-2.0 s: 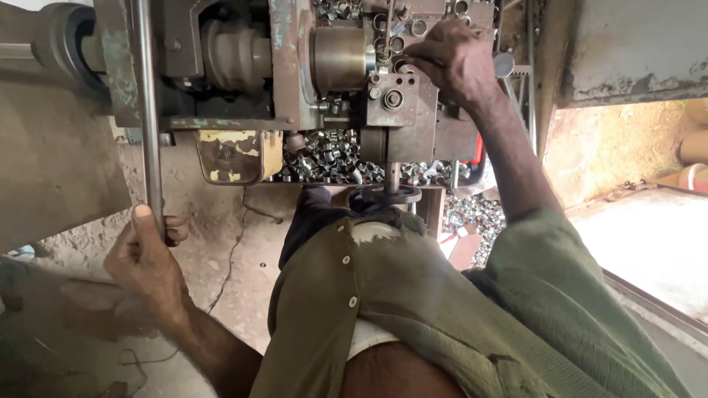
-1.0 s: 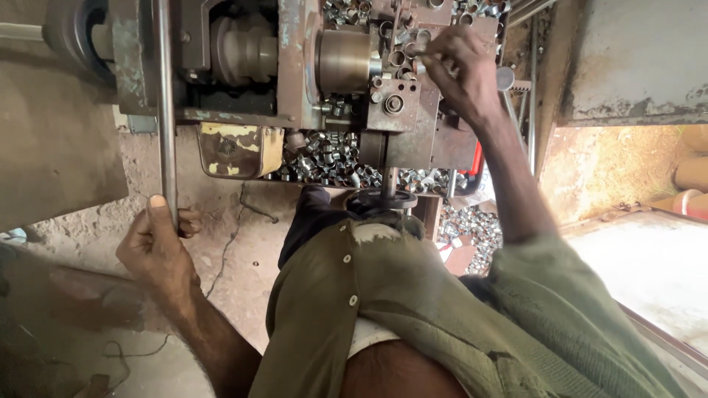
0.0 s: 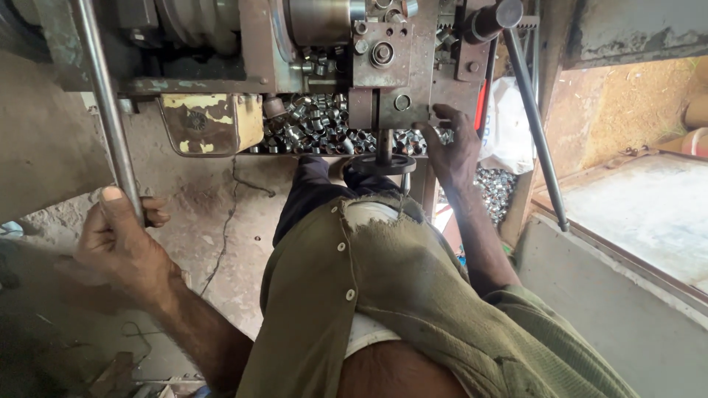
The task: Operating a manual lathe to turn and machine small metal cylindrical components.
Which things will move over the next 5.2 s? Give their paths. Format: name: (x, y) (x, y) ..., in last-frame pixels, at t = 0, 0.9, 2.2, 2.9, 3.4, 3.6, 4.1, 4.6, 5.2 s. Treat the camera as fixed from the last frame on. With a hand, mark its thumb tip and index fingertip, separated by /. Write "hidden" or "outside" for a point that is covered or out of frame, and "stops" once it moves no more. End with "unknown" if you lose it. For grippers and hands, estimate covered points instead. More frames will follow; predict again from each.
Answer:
long steel lever: (100, 72) (102, 69) (98, 60) (100, 59) (87, 57) (88, 56) (85, 60) (92, 60) (88, 43)
small metal ring: (402, 102) (410, 105) hidden (460, 16) (432, 112) (437, 116) (428, 119) (414, 106) (413, 128)
left hand: (112, 196)/(147, 211) (100, 191)/(131, 202) (86, 192)/(121, 202) (84, 198)/(109, 204) (83, 195)/(114, 198) (82, 188)/(117, 197) (78, 192)/(114, 202) (79, 191)/(116, 198) (99, 194)/(90, 190)
right hand: (419, 126)/(438, 108) (401, 115)/(420, 93) (447, 43)/(455, 31) (455, 21)/(453, 19) (462, 96)/(440, 125) (468, 102)/(444, 127) (460, 131)/(433, 131) (411, 123)/(421, 119) (407, 142)/(436, 125)

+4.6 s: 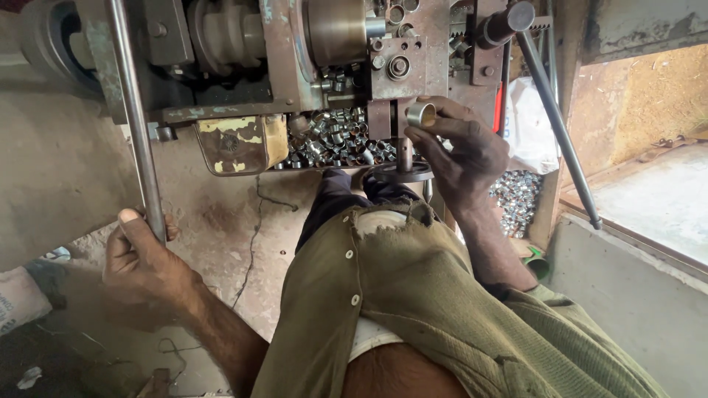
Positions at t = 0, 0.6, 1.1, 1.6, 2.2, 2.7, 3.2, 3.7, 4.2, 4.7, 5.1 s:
long steel lever: (132, 94) (130, 81) (132, 116) stops
small metal ring: (420, 114) (421, 135) (426, 166) (411, 163) (341, 190) (353, 176) (391, 167) (368, 186) (357, 184) (361, 183) (363, 192)
red-handled screwdriver: (498, 108) (498, 108) (498, 108) (498, 108) (498, 108) (510, 106) (485, 178) (415, 188) (400, 183) (402, 185) (402, 194)
left hand: (125, 211)/(156, 215) (141, 213)/(134, 210) (427, 185)/(432, 161) (409, 179)/(414, 153) (342, 202)/(335, 179) (350, 185)/(349, 162) (387, 182)/(384, 150) (364, 201)/(363, 168) (350, 189)/(356, 167) (355, 189)/(359, 167) (357, 197)/(365, 174)
right hand: (418, 130)/(428, 126) (416, 148)/(442, 131) (428, 174)/(425, 176) (503, 159)/(507, 147) (510, 85)/(524, 54) (506, 110)/(519, 92) (504, 177)/(508, 170) (414, 212)/(421, 185) (406, 208)/(401, 182) (416, 204)/(405, 182) (417, 211)/(403, 190)

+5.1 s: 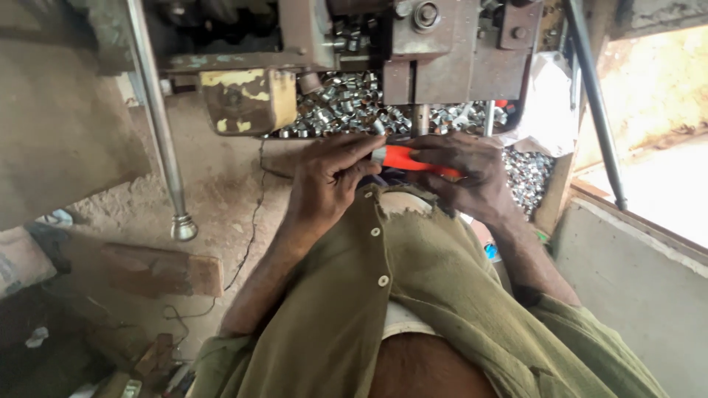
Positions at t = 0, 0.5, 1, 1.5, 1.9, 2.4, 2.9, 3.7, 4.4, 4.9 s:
long steel lever: (150, 86) (150, 86) (150, 86) (150, 86) (150, 86) (135, 30) (133, 12) (127, 6) outside outside
small metal ring: (378, 155) (399, 169) (403, 176) (344, 141) hidden hidden hidden hidden hidden hidden
red-handled screwdriver: (415, 163) (432, 174) (448, 180) (529, 135) (506, 98) hidden hidden hidden hidden hidden
left hand: (371, 160)/(382, 135) (406, 184)/(401, 150) (404, 187)/(403, 167) (350, 149)/(345, 130) (348, 123)/(322, 101) (151, 177)/(164, 167) (210, 161)/(201, 141) (224, 176)/(217, 164) (218, 175)/(216, 166) (226, 173)/(225, 160)
right hand: (431, 179)/(418, 156) (406, 189)/(408, 157) (413, 198)/(410, 162) (501, 139)/(512, 131) (497, 119)/(516, 99) (468, 30)/outside outside outside outside outside

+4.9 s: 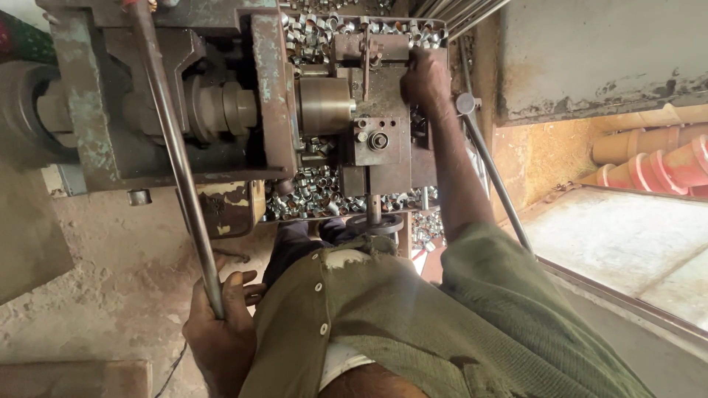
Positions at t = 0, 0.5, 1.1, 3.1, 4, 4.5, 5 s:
long steel lever: (177, 153) (185, 150) (193, 159) (51, 67) (109, 88) (146, 129) (142, 118)
dark metal handwheel: (374, 223) (374, 223) (374, 223) (370, 217) (381, 219) (387, 218) (394, 219)
left hand: (236, 276)/(231, 264) (241, 272)/(225, 257) (199, 270)/(190, 262) (44, 280)/outside (62, 294)/(30, 288) (27, 309)/(11, 303) (69, 331)/outside
right hand: (417, 73)/(409, 60) (419, 115)/(411, 99) (431, 220)/(441, 226) (348, 222)/(362, 204) (357, 223)/(371, 215) (372, 224)/(373, 217) (369, 229)/(373, 222)

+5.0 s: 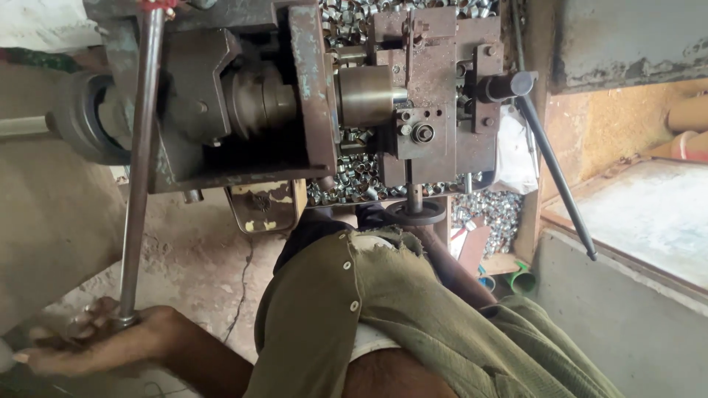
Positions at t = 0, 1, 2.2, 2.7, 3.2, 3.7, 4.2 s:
long steel lever: (140, 157) (109, 167) (116, 172) (117, 174) (119, 175) (117, 172) (123, 167)
left hand: (102, 338)/(23, 360) outside/(16, 326) (20, 373)/(22, 338) (29, 363)/(10, 342) (7, 375)/(27, 336) (12, 364)/(12, 344) (50, 343)/(15, 349)
right hand: (391, 218)/(395, 211) (428, 225)/(422, 219) (409, 233)/(404, 234) (461, 219)/(431, 233) (466, 216)/(439, 239) (385, 230)/(391, 225) (397, 225)/(392, 224)

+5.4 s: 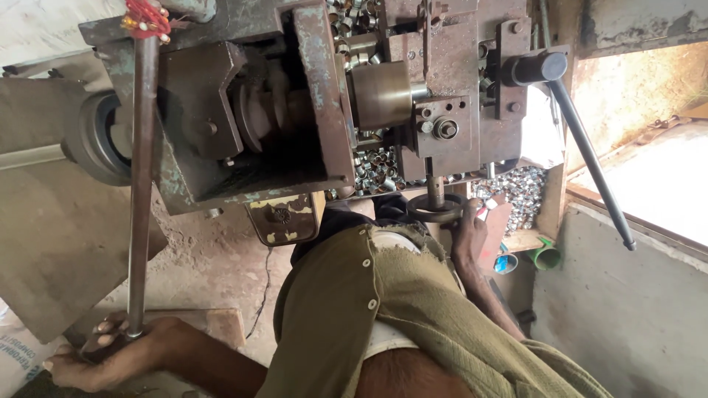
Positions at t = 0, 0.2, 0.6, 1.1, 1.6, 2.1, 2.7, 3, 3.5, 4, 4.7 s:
left hand: (68, 378)/(80, 341) (94, 363)/(75, 337) (87, 379)/(93, 337) (102, 348)/(52, 344) (92, 341)/(47, 350) (92, 363)/(50, 345) (90, 356)/(57, 343) (107, 333)/(59, 350) (89, 353)/(55, 348) (106, 337)/(48, 361) (92, 365)/(52, 349)
right hand: (475, 203)/(450, 221) (483, 201)/(463, 228) (471, 203)/(452, 224) (455, 203)/(444, 204) (424, 209)/(419, 206) (418, 220)/(419, 209) (481, 199)/(461, 218) (475, 203)/(456, 225) (456, 224)/(444, 222) (421, 212)/(407, 206) (452, 209)/(436, 218)

